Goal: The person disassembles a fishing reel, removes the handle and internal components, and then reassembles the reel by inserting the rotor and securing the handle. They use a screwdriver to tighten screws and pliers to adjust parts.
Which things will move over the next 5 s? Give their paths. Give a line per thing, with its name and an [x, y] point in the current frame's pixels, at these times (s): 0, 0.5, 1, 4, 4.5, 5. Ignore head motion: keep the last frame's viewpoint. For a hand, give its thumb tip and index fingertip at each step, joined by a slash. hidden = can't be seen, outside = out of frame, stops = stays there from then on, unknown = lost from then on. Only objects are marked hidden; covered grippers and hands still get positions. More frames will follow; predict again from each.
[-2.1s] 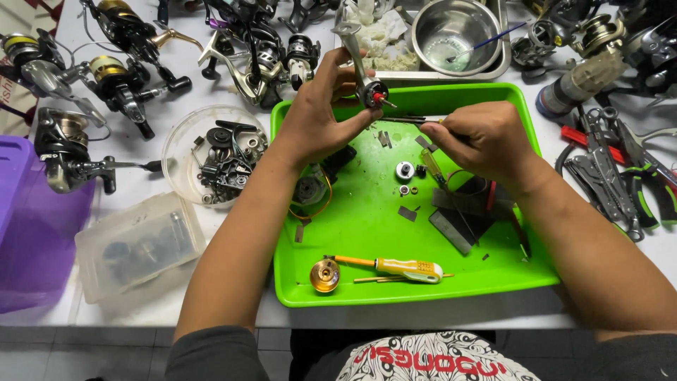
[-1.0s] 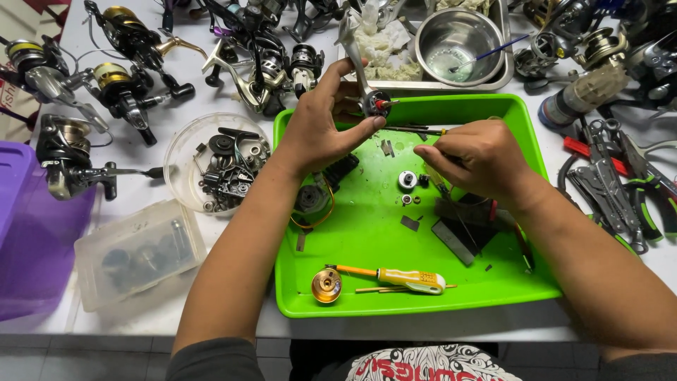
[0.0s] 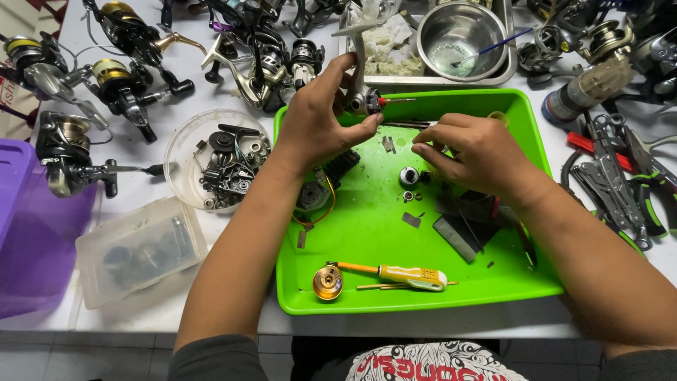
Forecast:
left hand: [379, 119]/[359, 65] [379, 118]/[361, 67] [378, 116]/[362, 64] [379, 108]/[354, 51] [377, 108]/[353, 50] [377, 108]/[356, 58]
right hand: [414, 149]/[417, 144] [415, 151]/[412, 135] [465, 115]/[451, 90] unknown

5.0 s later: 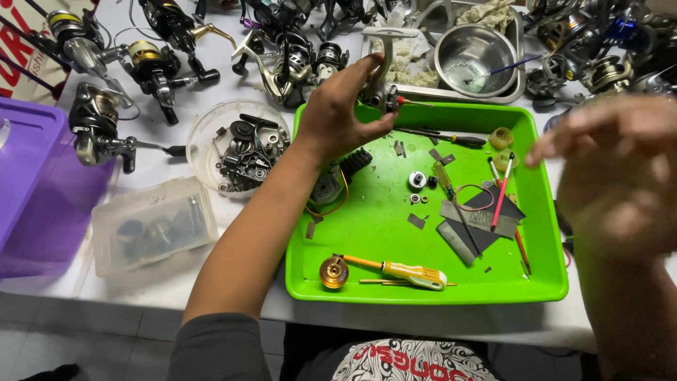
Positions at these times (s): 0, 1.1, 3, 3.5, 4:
silver fishing reel body: [378, 89] [372, 80] hidden [546, 73] [391, 79]
left hand: [393, 114]/[380, 65] [391, 104]/[371, 57] outside [567, 108]/[555, 36] [417, 95]/[390, 42]
right hand: [659, 175]/[629, 141] [385, 51]/[379, 35] unknown

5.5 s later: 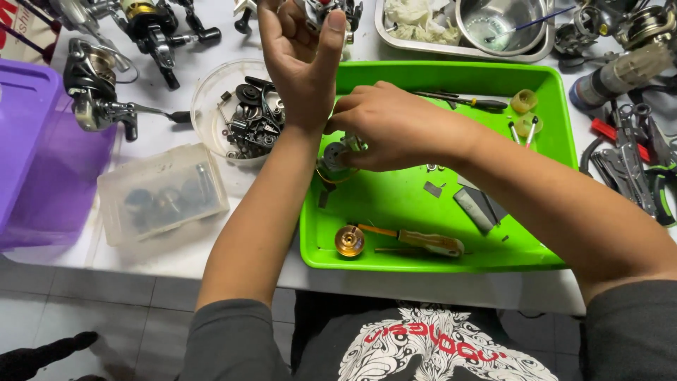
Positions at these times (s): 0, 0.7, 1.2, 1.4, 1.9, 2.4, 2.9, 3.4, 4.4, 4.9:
silver fishing reel body: [323, 11] [312, 8] [362, 33] [391, 14] [400, 45] [395, 41] [402, 59] [405, 70] [439, 104] [437, 107]
silver rotor with gold bail wire: [337, 158] [393, 121] [501, 65] [547, 45] [541, 44] [526, 53] [534, 56] [578, 63] [506, 96] [490, 100]
left hand: [337, 15]/[302, 11] [324, 9]/outside [370, 24]/[355, 3] [399, 18]/outside [414, 63]/[402, 12] [409, 60]/[397, 8] [421, 78]/[406, 24] [429, 89]/[414, 32] [462, 126]/[456, 70] [461, 125]/[456, 72]
right hand: [346, 159]/[324, 136] [384, 135]/[376, 115] [530, 71]/[502, 47] [585, 46]/[531, 45] [575, 50]/[535, 30] [560, 56]/[526, 43] [566, 55]/[527, 49] [608, 58]/[538, 74] [534, 102]/[503, 78] [509, 114]/[501, 83]

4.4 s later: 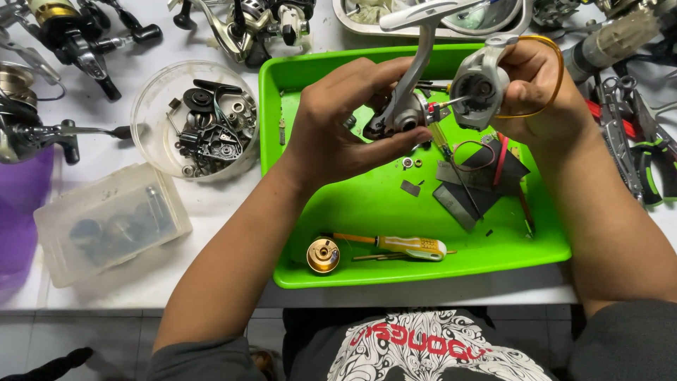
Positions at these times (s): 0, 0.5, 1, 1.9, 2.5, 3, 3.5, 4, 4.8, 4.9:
silver fishing reel body: [404, 108] [403, 110] [397, 88] [400, 87] [405, 91] [413, 96] [414, 98] [413, 102] [387, 92] [387, 94]
silver rotor with gold bail wire: [481, 89] [464, 93] [445, 85] [444, 92] [446, 102] [448, 106] [449, 107] [447, 113] [433, 99] [435, 97]
left hand: [432, 131]/[419, 67] [432, 129]/[420, 69] [420, 114]/[406, 52] [419, 114]/[416, 65] [414, 121]/[418, 75] [414, 122]/[427, 72] [413, 131]/[422, 96] [422, 139]/[425, 77] [420, 127]/[418, 72] [417, 129]/[417, 71]
right hand: [513, 93]/[478, 65] [487, 107]/[476, 70] [451, 118]/[457, 69] [447, 113]/[454, 56] [453, 101]/[448, 60] [448, 98]/[437, 63] [452, 104]/[436, 80] [449, 102]/[434, 36] [425, 128]/[436, 84] [426, 127]/[435, 90]

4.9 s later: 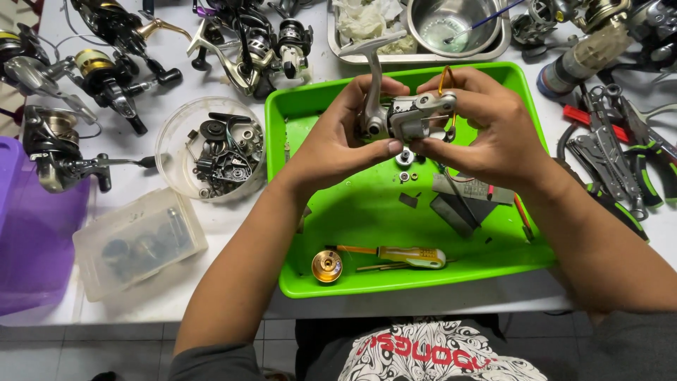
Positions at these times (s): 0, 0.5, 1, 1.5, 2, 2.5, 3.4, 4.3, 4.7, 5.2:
silver fishing reel body: [373, 116] [377, 117] [374, 116] [386, 110] [404, 131] [383, 119] [371, 121] [329, 82] [309, 77] [314, 80]
silver rotor with gold bail wire: [418, 116] [419, 113] [419, 112] [423, 108] [428, 110] [419, 121] [410, 123] [366, 83] [333, 51] [338, 55]
left hand: [402, 145]/[398, 95] [398, 141]/[405, 82] [397, 141]/[402, 81] [400, 140]/[402, 93] [408, 146]/[420, 103] [407, 140]/[406, 107] [399, 143]/[398, 102] [354, 97]/[346, 56] [318, 74]/[312, 41] [324, 78]/[318, 42]
right hand: [412, 143]/[418, 109] [414, 141]/[418, 108] [414, 139]/[418, 104] [420, 130]/[425, 101] [425, 131]/[421, 126] [434, 95]/[424, 118] [416, 146]/[421, 100] [415, 143]/[427, 56] [435, 172]/[425, 165] [430, 179]/[432, 175]

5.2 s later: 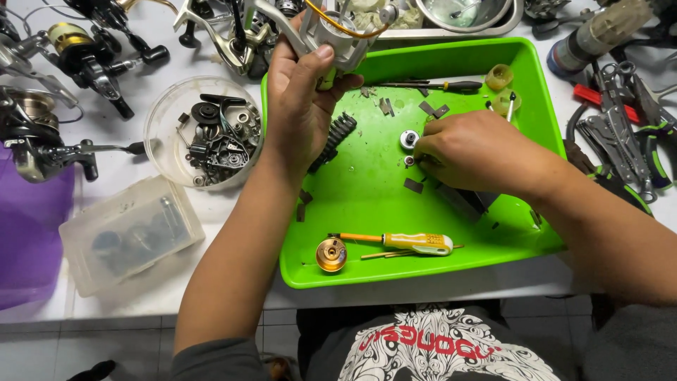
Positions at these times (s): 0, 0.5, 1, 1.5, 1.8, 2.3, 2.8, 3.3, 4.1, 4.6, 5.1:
silver fishing reel body: [314, 58] [347, 73] [364, 89] [373, 93] [374, 94] [381, 94] [385, 97] [420, 59] [401, 75] stops
silver rotor with gold bail wire: [341, 30] [382, 68] [401, 85] [409, 89] [412, 92] [416, 94] [420, 97] [462, 64] [435, 76] stops
small metal nut: [419, 160] [485, 84] [439, 84] hidden hidden hidden hidden hidden hidden hidden hidden
left hand: [326, 56]/[317, 16] [377, 89]/[368, 43] [394, 108]/[393, 64] [404, 116]/[405, 69] [406, 118]/[408, 74] [408, 122]/[414, 77] [407, 122]/[418, 81] [431, 93]/[462, 42] [416, 103]/[435, 52] stops
right hand: [434, 164]/[437, 160] [475, 85]/[485, 81] [437, 87]/[446, 81] [422, 98]/[434, 93] [424, 101]/[432, 90] [425, 103]/[435, 91] [428, 104]/[441, 95] [456, 85]/[471, 71] [445, 88]/[456, 79] [444, 92]/[455, 79] [440, 88]/[452, 78]

